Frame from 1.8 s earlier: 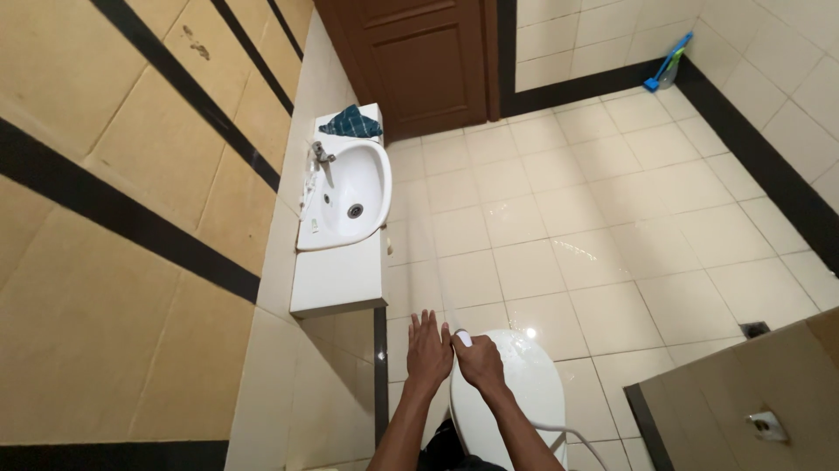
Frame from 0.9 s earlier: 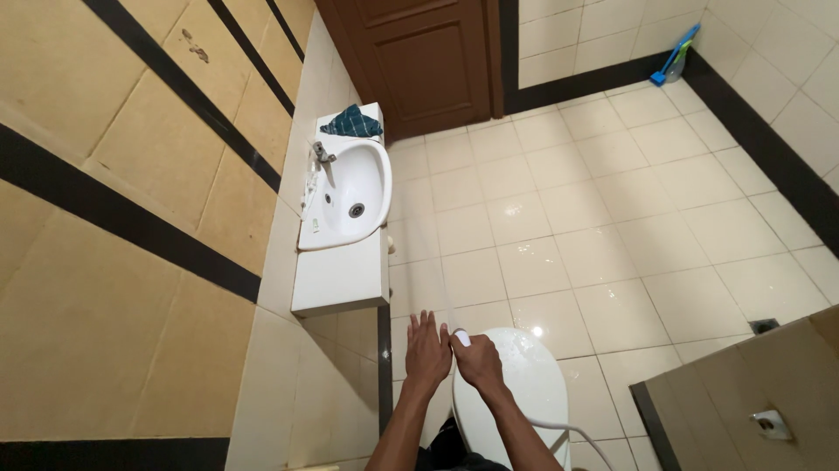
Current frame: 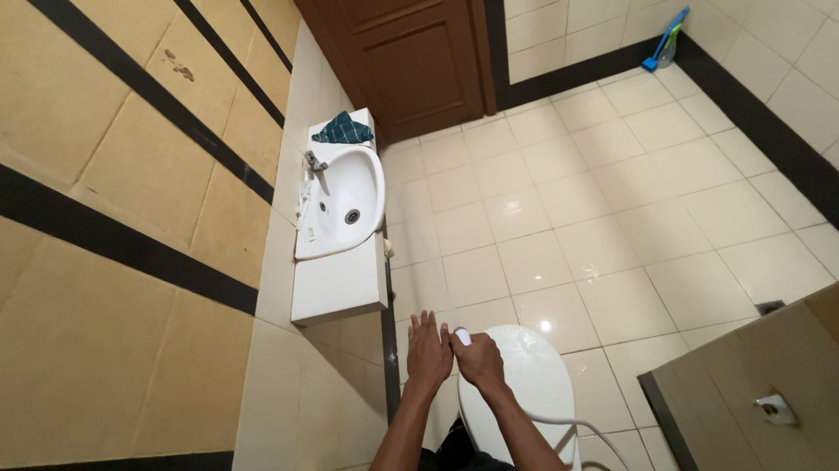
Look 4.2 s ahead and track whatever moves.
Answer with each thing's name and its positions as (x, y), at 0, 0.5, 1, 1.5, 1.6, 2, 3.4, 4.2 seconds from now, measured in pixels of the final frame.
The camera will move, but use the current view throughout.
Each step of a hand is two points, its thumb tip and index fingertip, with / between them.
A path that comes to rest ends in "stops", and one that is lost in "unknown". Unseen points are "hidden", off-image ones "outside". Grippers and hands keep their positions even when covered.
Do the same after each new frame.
white handheld bidet sprayer: (464, 338) (472, 340) (478, 340) (484, 345) (479, 347) (466, 349) (480, 327) (526, 335)
left hand: (445, 327)/(430, 313) (456, 332)/(441, 320) (461, 333)/(447, 322) (467, 337)/(453, 325) (462, 340)/(447, 329) (449, 341)/(435, 331) (464, 310)/(452, 298) (516, 299)/(512, 281)
right hand: (448, 335)/(459, 357) (458, 337)/(470, 361) (462, 339)/(474, 360) (470, 340)/(480, 360) (464, 344)/(477, 365) (451, 346)/(467, 367) (467, 323)/(471, 335) (514, 323)/(515, 342)

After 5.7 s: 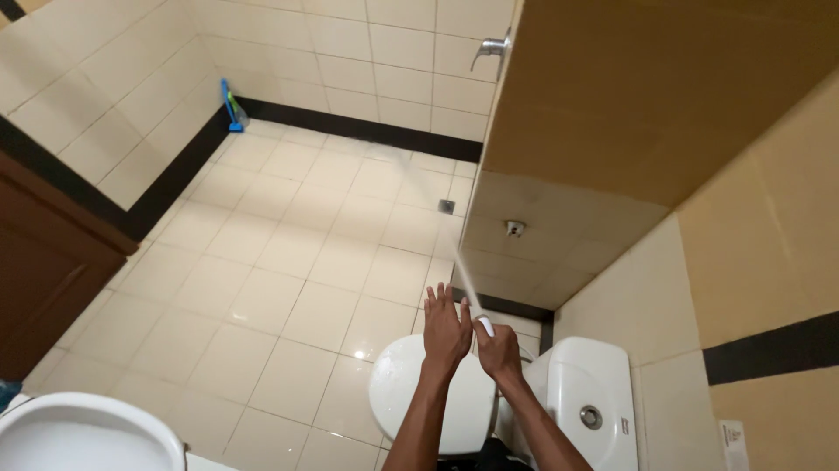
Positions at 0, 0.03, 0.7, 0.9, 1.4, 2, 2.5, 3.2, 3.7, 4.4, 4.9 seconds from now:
white handheld bidet sprayer: (486, 326) (487, 324) (460, 321) (461, 325) (466, 329) stops
left hand: (465, 303)/(447, 286) (467, 301)/(449, 284) (438, 297)/(418, 281) (438, 301)/(418, 286) (443, 301)/(425, 287) stops
right hand: (474, 319)/(480, 342) (476, 319)/(481, 341) (448, 313)/(453, 331) (448, 319)/(454, 339) (454, 322)/(458, 338) (453, 321)/(460, 341) stops

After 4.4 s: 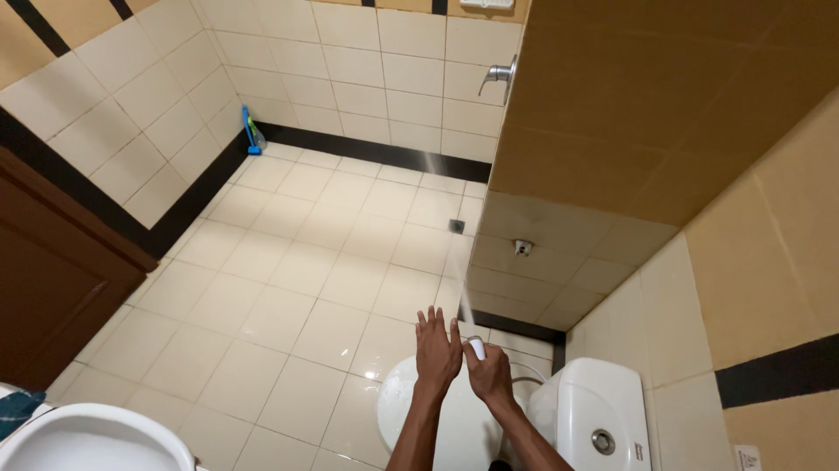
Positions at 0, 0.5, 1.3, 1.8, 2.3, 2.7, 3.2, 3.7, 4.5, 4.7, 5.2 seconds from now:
white handheld bidet sprayer: (477, 349) (478, 349) (477, 279) (489, 294) (498, 291) (488, 296) (482, 307) (475, 342) stops
left hand: (455, 322)/(438, 308) (456, 322)/(438, 309) (431, 269)/(413, 259) (444, 271)/(421, 252) (430, 272)/(406, 254) (424, 278)/(400, 263) (426, 296)/(406, 283) (434, 343)/(416, 335) (427, 335)/(408, 324) (425, 331)/(408, 318) (433, 327)/(415, 312)
right hand: (464, 342)/(472, 363) (465, 343)/(471, 361) (465, 275)/(474, 287) (476, 286)/(484, 307) (485, 285)/(492, 310) (476, 290)/(483, 312) (470, 302)/(480, 321) (463, 342)/(480, 359) (458, 354)/(476, 371) (456, 349)/(474, 367) (459, 345)/(477, 363)

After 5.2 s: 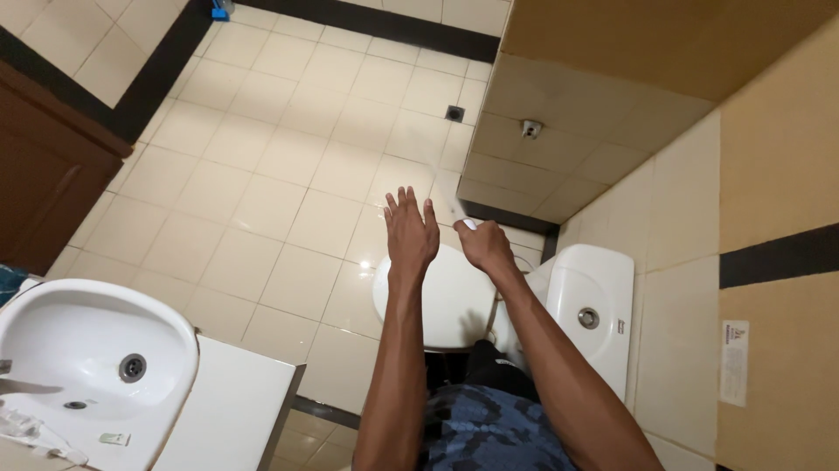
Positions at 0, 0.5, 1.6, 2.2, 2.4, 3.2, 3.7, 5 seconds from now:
white handheld bidet sprayer: (469, 225) (479, 226) (491, 217) (474, 219) (450, 224) (471, 226) (458, 210) (389, 226)
left hand: (428, 204)/(407, 189) (438, 204)/(418, 192) (449, 197)/(431, 185) (431, 201)/(412, 189) (412, 206)/(394, 195) (442, 200)/(424, 188) (430, 202)/(410, 192) (365, 222)/(340, 216)
right hand: (455, 223)/(473, 242) (465, 223)/(478, 243) (478, 215)/(489, 235) (461, 217)/(471, 236) (437, 225)/(453, 244) (458, 225)/(473, 247) (445, 211)/(462, 232) (374, 227)/(397, 245)

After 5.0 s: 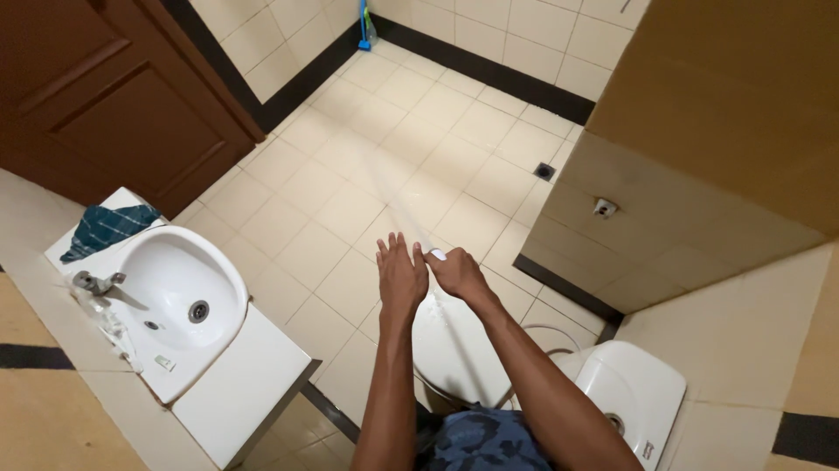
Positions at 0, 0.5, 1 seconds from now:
left hand: (417, 245)/(398, 234) (409, 241)/(392, 231) (398, 244)/(380, 235)

